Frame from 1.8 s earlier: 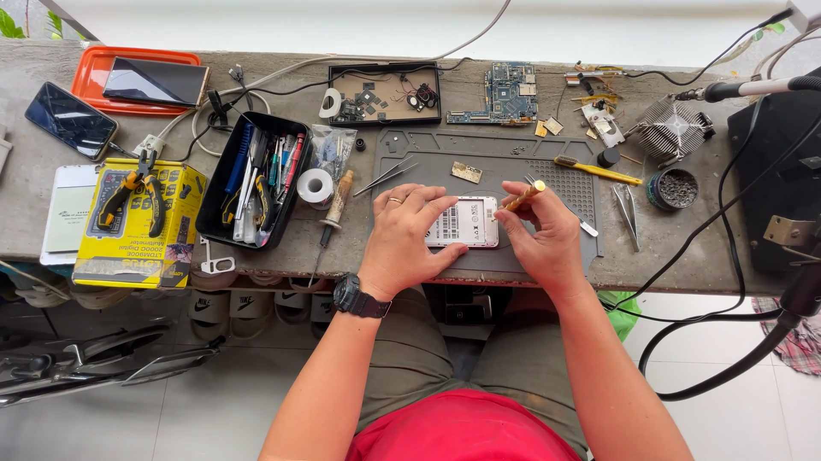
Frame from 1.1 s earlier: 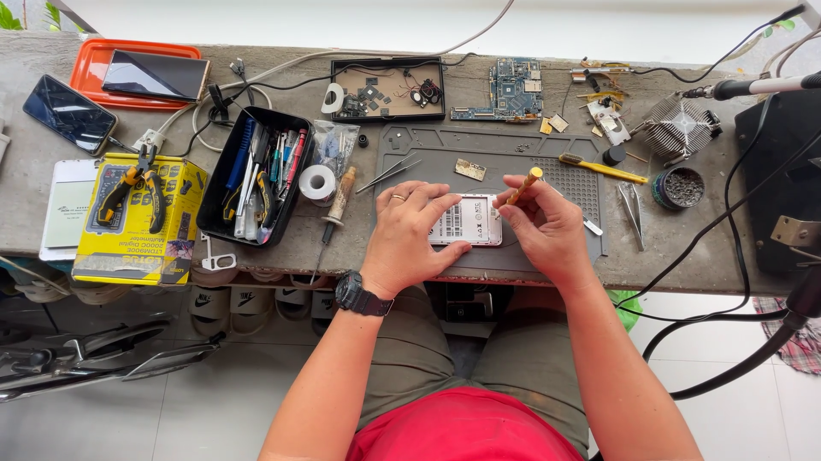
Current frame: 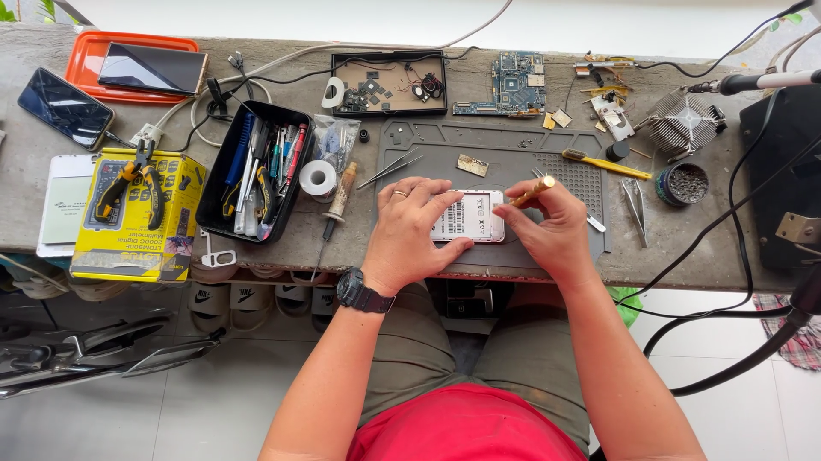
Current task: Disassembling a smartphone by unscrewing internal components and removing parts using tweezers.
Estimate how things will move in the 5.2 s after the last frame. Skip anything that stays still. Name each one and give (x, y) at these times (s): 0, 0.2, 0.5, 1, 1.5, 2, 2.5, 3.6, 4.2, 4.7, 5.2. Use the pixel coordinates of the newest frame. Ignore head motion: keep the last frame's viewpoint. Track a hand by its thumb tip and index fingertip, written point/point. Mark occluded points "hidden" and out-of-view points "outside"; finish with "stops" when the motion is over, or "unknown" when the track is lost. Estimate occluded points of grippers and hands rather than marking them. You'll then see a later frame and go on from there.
white opened smartphone: (452, 215) (451, 216) (453, 217) (469, 210) (469, 175) (486, 192) (495, 184) (470, 230) (470, 230) (472, 231) (464, 230)
gold precision screwdriver: (529, 195) (530, 194) (527, 194) (570, 185) (559, 161) (535, 176) (560, 185) (565, 209) (553, 204) (553, 209) (543, 209)
left hand: (468, 242)/(460, 198) (467, 243)/(461, 198) (468, 245)/(461, 198) (459, 220)/(461, 195) (488, 180)/(468, 190) (495, 187)/(476, 192) (478, 172)/(478, 183) (479, 204)/(482, 201) (494, 250)/(482, 213) (494, 249)/(482, 214) (501, 272)/(494, 223)
right hand: (501, 207)/(510, 187) (501, 211)/(506, 186) (500, 211)/(509, 184) (546, 195)/(549, 182) (551, 166)/(536, 155) (538, 184)/(517, 175) (552, 198)/(546, 176) (559, 207)/(563, 187) (554, 205)/(565, 187) (556, 207)/(563, 189) (544, 212)/(565, 174)

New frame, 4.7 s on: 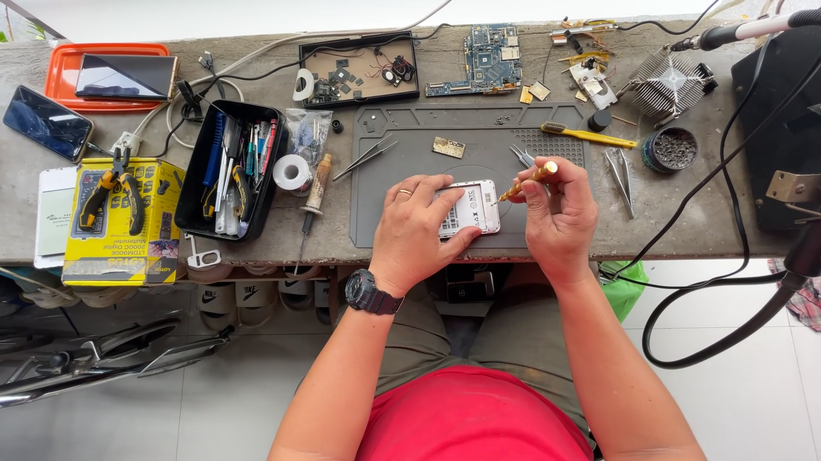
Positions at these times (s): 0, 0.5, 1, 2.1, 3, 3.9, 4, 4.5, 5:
gold precision screwdriver: (527, 183) (516, 184) (516, 185) (516, 174) (501, 158) (489, 158) stops
left hand: (474, 229)/(459, 194) (482, 252)/(473, 203) (474, 266)/(474, 204) (475, 266)/(474, 205) (473, 264)/(473, 205) (474, 267)/(474, 207) (476, 270)/(474, 206) (461, 189)/(469, 171) (474, 185)/(473, 183)
right hand: (530, 181)/(537, 162) (518, 187)/(535, 146) (502, 189)/(528, 154) (505, 183)/(535, 138) (489, 169)/(521, 128) (480, 165)/(487, 134) (482, 163)/(487, 132) (484, 162)/(487, 132) (491, 164)/(498, 129)

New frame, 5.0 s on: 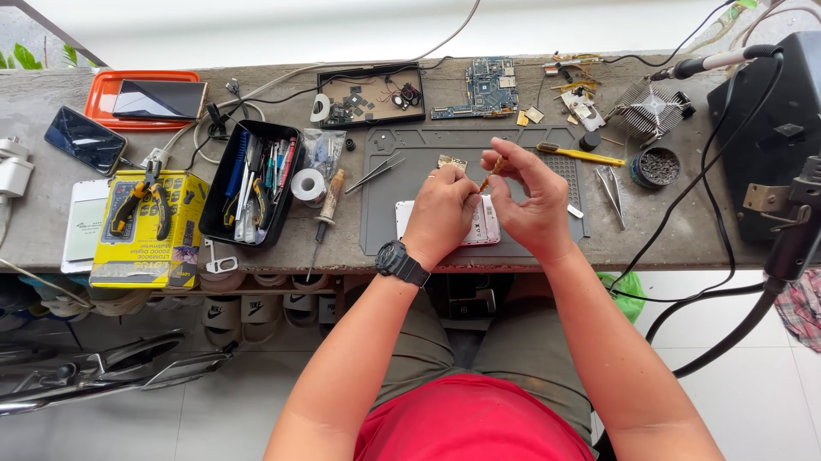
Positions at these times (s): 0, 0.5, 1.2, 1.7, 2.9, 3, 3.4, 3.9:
white opened smartphone: (448, 222) (448, 222) (445, 221) (446, 220) (456, 236) stops
gold precision screwdriver: (491, 173) (493, 172) (530, 185) (528, 188) (511, 178) (510, 179) (500, 183) (492, 186)
right hand: (491, 174)/(497, 142) (488, 175)/(496, 142) (530, 182)/(546, 154) (516, 194)/(547, 160) (497, 185)/(540, 151) (493, 187)/(536, 152) (486, 190)/(517, 160) (482, 193)/(499, 170)

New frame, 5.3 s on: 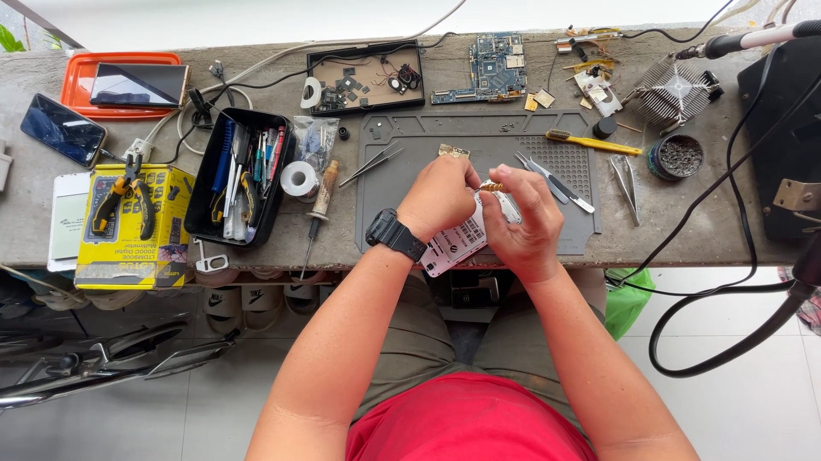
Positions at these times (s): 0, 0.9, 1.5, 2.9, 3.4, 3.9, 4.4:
gold precision screwdriver: (491, 187) (492, 185) (496, 184) (544, 168) stops
left hand: (468, 188)/(476, 192) (468, 188)/(477, 192) (468, 188)/(476, 192) (474, 187)/(474, 188) (470, 188)/(471, 188) (471, 178)/(466, 178) (366, 174)/(369, 169)
right hand: (487, 191)/(502, 167) (493, 190)/(505, 169) (493, 188)/(514, 162) (535, 171)/(592, 142) (534, 172)/(590, 142) (536, 172)/(591, 142) (530, 174)/(584, 142)

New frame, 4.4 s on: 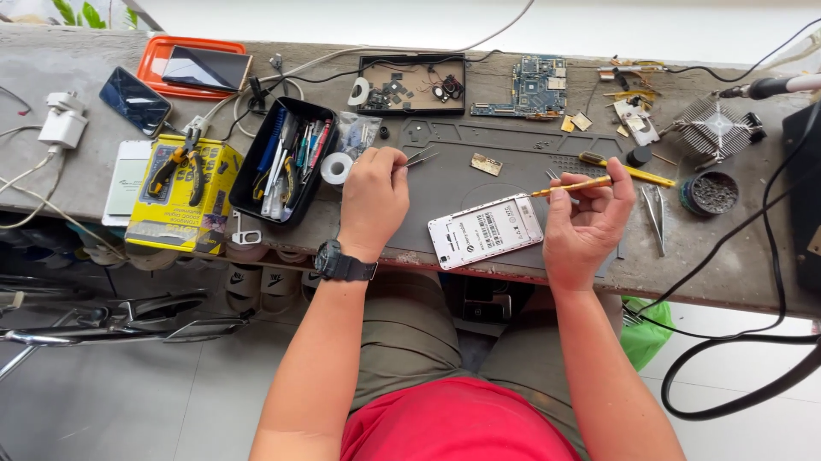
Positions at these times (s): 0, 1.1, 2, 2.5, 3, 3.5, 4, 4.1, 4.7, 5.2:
gold precision screwdriver: (572, 187) (549, 188) (544, 173) (540, 178) (541, 186) (544, 178) stops
metal tweezers: (418, 159) (418, 159) (418, 159) (418, 159) (442, 146) (470, 162) (471, 167) stops
left hand: (402, 171)/(405, 166) (476, 223)/(474, 209) (476, 224)/(474, 209) (416, 166)/(405, 153) (444, 163)/(440, 155) (486, 168)/(477, 159) (486, 178)/(484, 171) (489, 178)/(488, 173) stops
right hand: (560, 190)/(618, 164) (538, 192)/(581, 165) (524, 179)/(557, 142) (527, 183)/(564, 147) (525, 189)/(562, 156) (527, 186)/(568, 153) (534, 183)/(579, 150) (535, 183)/(580, 149) (532, 185)/(574, 150) (531, 186)/(571, 153)

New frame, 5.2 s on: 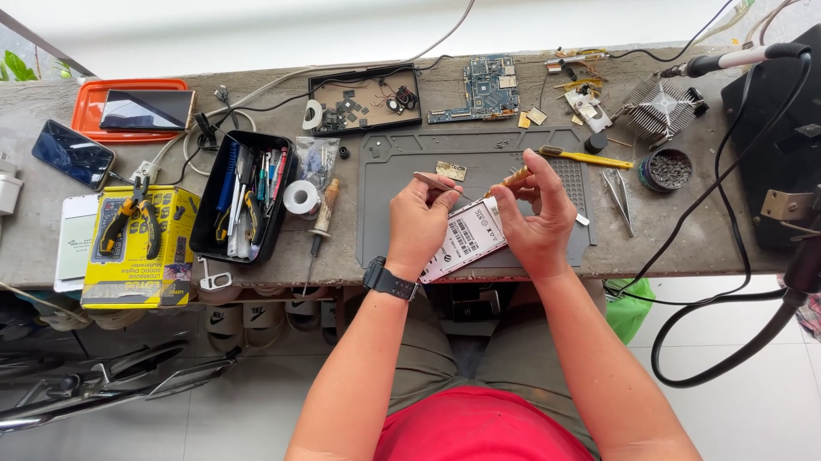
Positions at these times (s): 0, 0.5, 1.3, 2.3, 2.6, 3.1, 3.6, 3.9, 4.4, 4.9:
gold precision screwdriver: (512, 181) (504, 176) (495, 167) (497, 164) (535, 169) (549, 189) (549, 187) (548, 188) (545, 189) (541, 194)
metal tweezers: (440, 184) (437, 184) (436, 183) (434, 183) (434, 182) (436, 184) (441, 183) (446, 181) (412, 151) (396, 126)
left hand: (455, 190)/(454, 186) (455, 189)/(453, 187) (455, 189)/(454, 186) (456, 189)/(454, 186) (456, 189)/(453, 186) (453, 187)/(451, 185) (450, 185)/(447, 184) (451, 184)/(448, 186) (428, 153)/(424, 154) (413, 127)/(409, 128)
right hand: (498, 190)/(531, 154) (494, 186)/(518, 145) (484, 179)/(497, 136) (487, 177)/(504, 130) (529, 178)/(566, 135) (541, 194)/(586, 157) (540, 194)/(584, 156) (540, 194)/(583, 156) (539, 196)/(582, 158) (535, 200)/(577, 161)

